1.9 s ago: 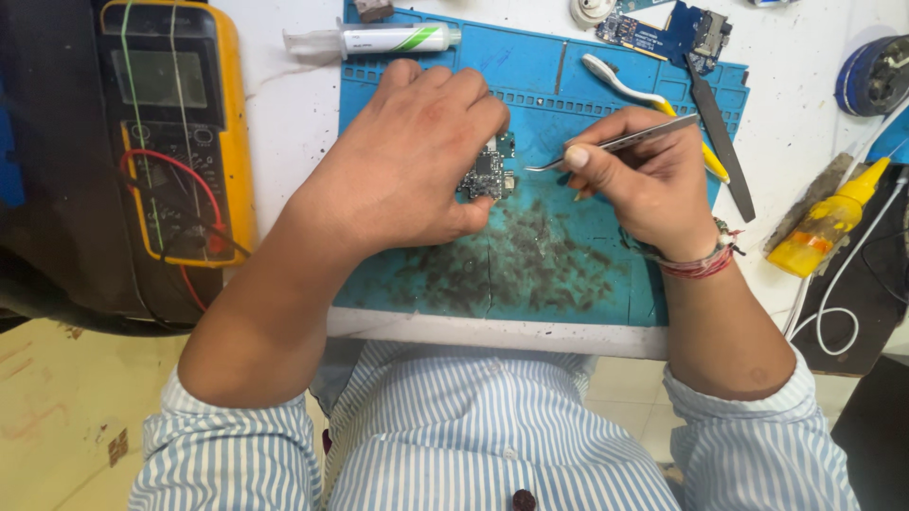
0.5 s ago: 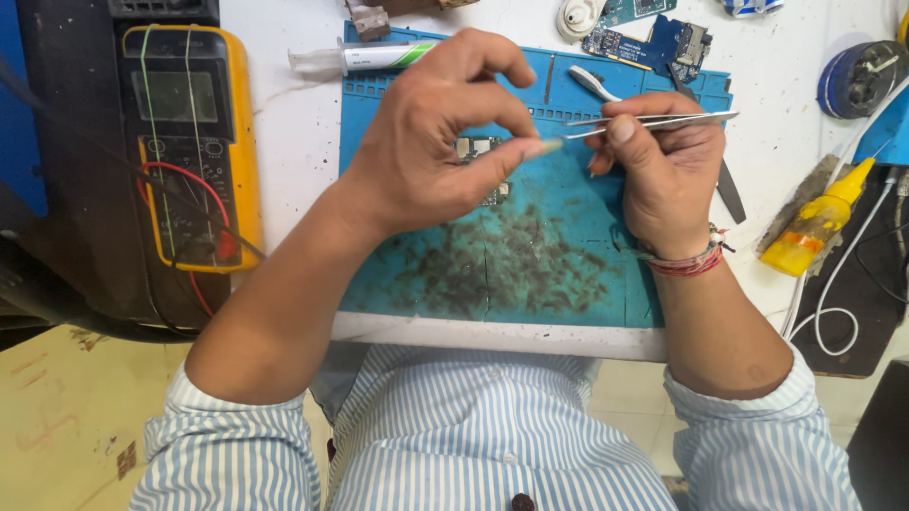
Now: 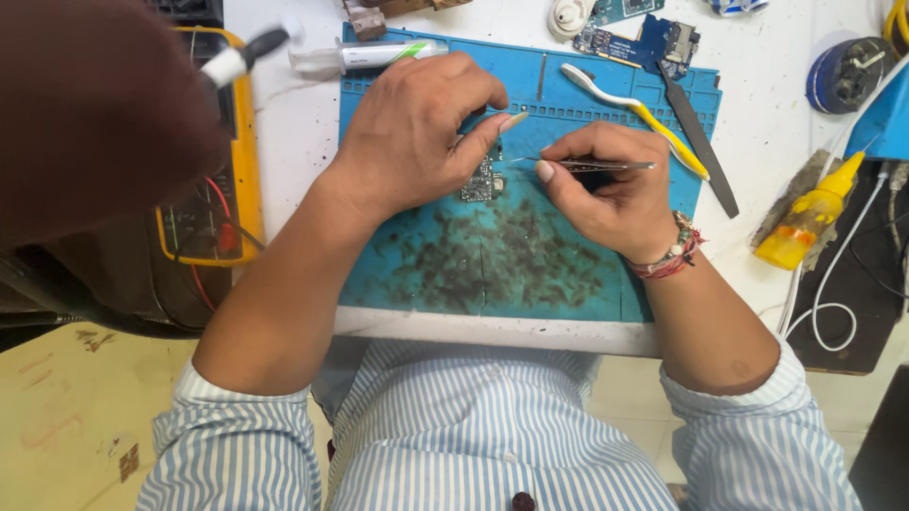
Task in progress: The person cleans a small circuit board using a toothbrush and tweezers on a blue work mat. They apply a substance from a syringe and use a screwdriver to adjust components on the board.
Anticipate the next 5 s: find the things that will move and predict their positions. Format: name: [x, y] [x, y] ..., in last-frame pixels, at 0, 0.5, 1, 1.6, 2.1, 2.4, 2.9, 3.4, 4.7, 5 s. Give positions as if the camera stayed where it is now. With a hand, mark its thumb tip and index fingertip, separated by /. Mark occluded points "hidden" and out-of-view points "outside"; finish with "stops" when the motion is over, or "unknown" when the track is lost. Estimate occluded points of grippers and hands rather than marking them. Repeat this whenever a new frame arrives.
curved metal tweezers: [585, 165] [575, 162] [574, 150] [603, 142] [590, 158] [581, 159] [587, 162] [591, 161] [579, 172] [577, 179]
left hand: [504, 123]/[491, 108] [504, 107]/[494, 102] [479, 196]/[472, 114] [475, 174]/[471, 131] [477, 149]/[472, 116] [472, 149]/[469, 120] [480, 157]/[471, 124] [485, 150]/[477, 117] [475, 158]/[477, 129] [477, 159]/[477, 129]
right hand: [545, 165]/[554, 159] [540, 165]/[549, 156] [544, 150]/[555, 143] [570, 140]/[561, 127] [554, 169]/[558, 151] [547, 171]/[551, 154] [553, 171]/[559, 158] [555, 170]/[564, 157] [545, 185]/[551, 174] [545, 190]/[548, 180]

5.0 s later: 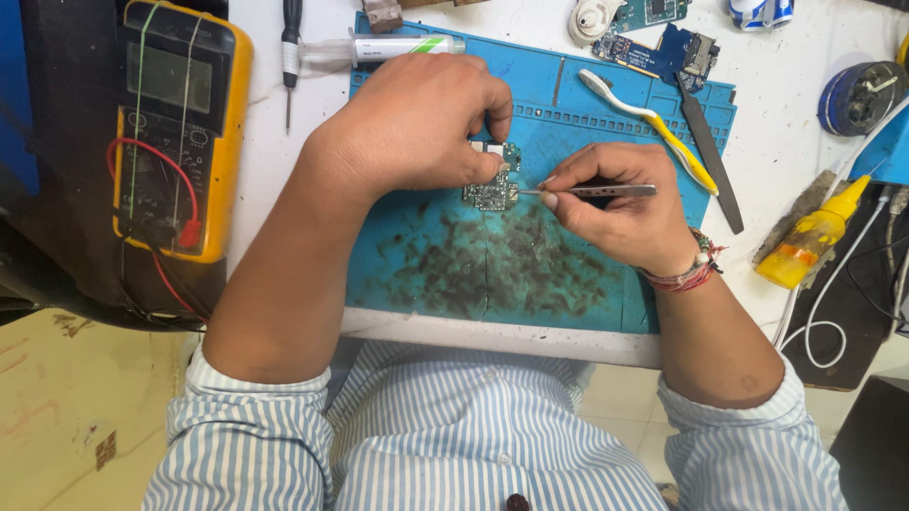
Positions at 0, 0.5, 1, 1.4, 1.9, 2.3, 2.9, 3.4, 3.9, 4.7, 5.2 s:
curved metal tweezers: [587, 192] [587, 191] [590, 187] [592, 186] [594, 187] [599, 184] [594, 188] [595, 188] [603, 183] stops
right hand: [553, 201]/[557, 191] [553, 201]/[556, 192] [555, 198]/[561, 189] [558, 193]/[564, 184] [559, 192]/[566, 184] [561, 191]/[568, 182] [559, 195]/[565, 185] [561, 196]/[565, 188] [568, 191]/[577, 184] [563, 184]/[571, 176] [565, 185]/[574, 177]

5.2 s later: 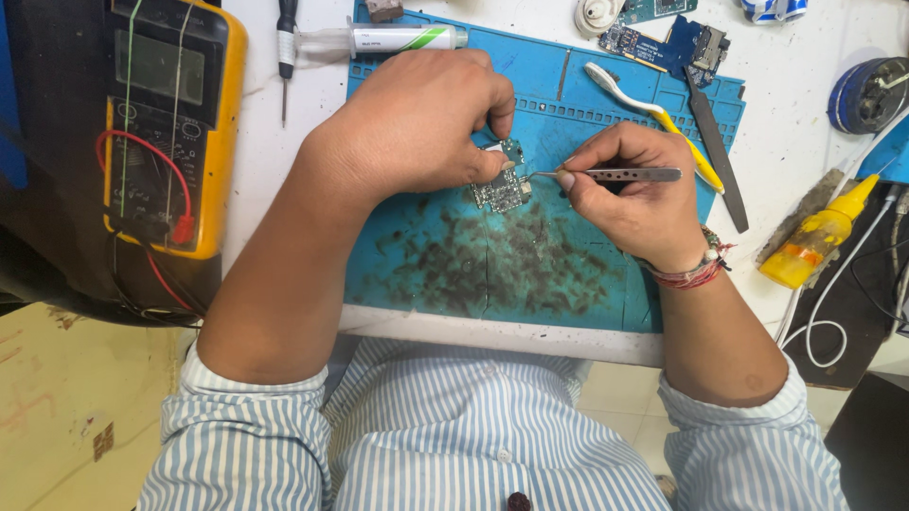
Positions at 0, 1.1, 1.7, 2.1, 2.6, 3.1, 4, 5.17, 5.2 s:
curved metal tweezers: [605, 175] [608, 174] [607, 172] [621, 152] [667, 136] [603, 171] [594, 181] stops
left hand: [488, 162]/[489, 133] [487, 163]/[489, 133] [488, 163]/[490, 133] [515, 176]/[517, 132] [523, 170]/[481, 129] [475, 203]/[491, 127] [481, 196]/[496, 125] stops
right hand: [568, 181]/[578, 173] [572, 179]/[579, 172] [572, 179]/[580, 171] [589, 151]/[595, 142] [640, 124]/[640, 126] [559, 169]/[559, 150] [554, 183]/[557, 174] stops

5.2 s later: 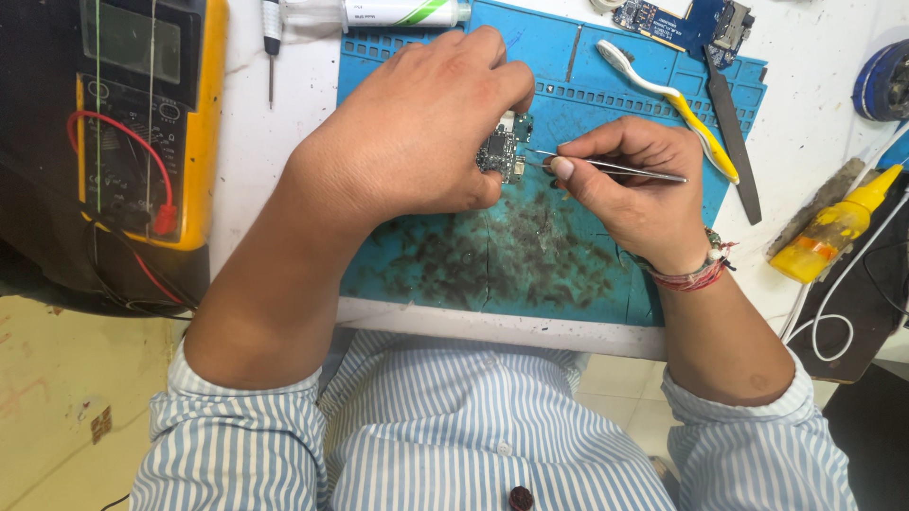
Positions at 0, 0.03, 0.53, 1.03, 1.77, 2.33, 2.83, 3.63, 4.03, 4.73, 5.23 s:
curved metal tweezers: [606, 166] [606, 166] [605, 167] [606, 167] [605, 168] [607, 168] [607, 168] [607, 168] [606, 169] [595, 161] [583, 94]
right hand: [565, 168]/[568, 158] [564, 169]/[567, 159] [563, 168]/[567, 158] [564, 168]/[569, 158] [563, 169]/[567, 160] [564, 169]/[568, 160] [565, 168]/[568, 160] [564, 169]/[568, 162] [563, 169]/[568, 162] [555, 162]/[560, 128] [650, 108]/[666, 89]

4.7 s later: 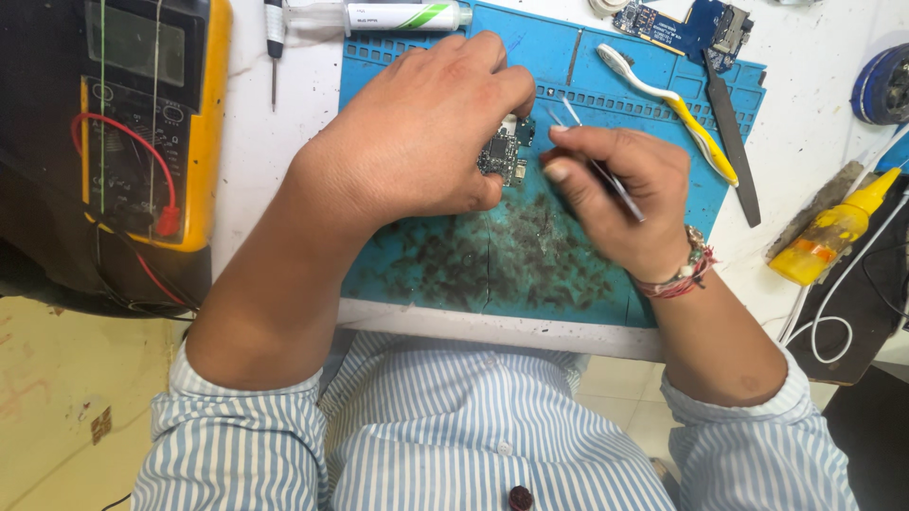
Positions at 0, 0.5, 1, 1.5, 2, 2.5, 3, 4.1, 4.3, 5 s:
curved metal tweezers: [596, 162] [584, 95] stops
yellow and white toothbrush: [675, 102] [672, 102] [590, 199] [608, 180] [599, 189] [590, 185] [571, 182] [604, 191] [614, 196] [691, 66]
right hand: [556, 163]/[562, 129] [651, 109]/[667, 90] [569, 205]/[579, 189] [589, 175]/[628, 165] [569, 185]/[619, 182] [568, 187]/[624, 183] [553, 190]/[607, 187] [585, 193]/[629, 186] [582, 199]/[629, 193] [628, 96]/[656, 86]

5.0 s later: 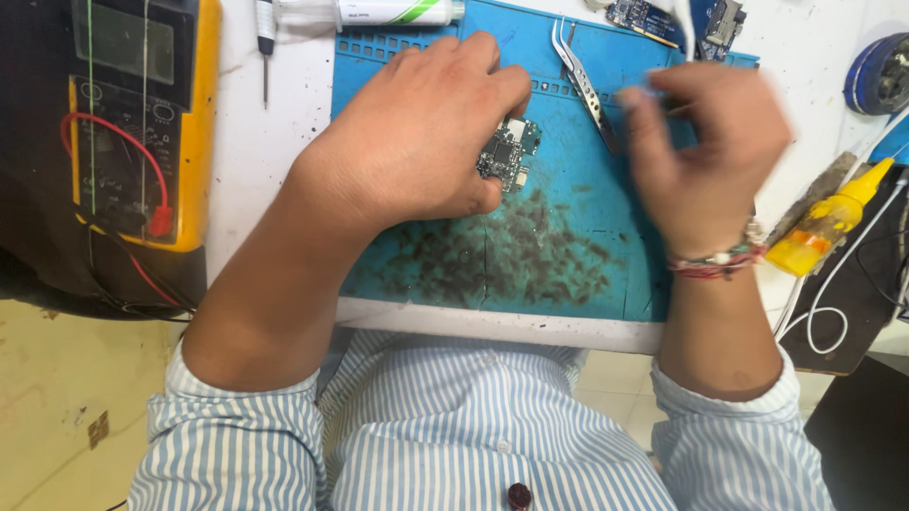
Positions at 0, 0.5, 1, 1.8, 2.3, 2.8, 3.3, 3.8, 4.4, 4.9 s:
curved metal tweezers: [585, 89] [637, 113] [635, 160] [608, 169] stops
right hand: [628, 94]/[656, 84] [665, 139]/[639, 92] [596, 145]/[595, 135] [568, 171]/[565, 160] stops

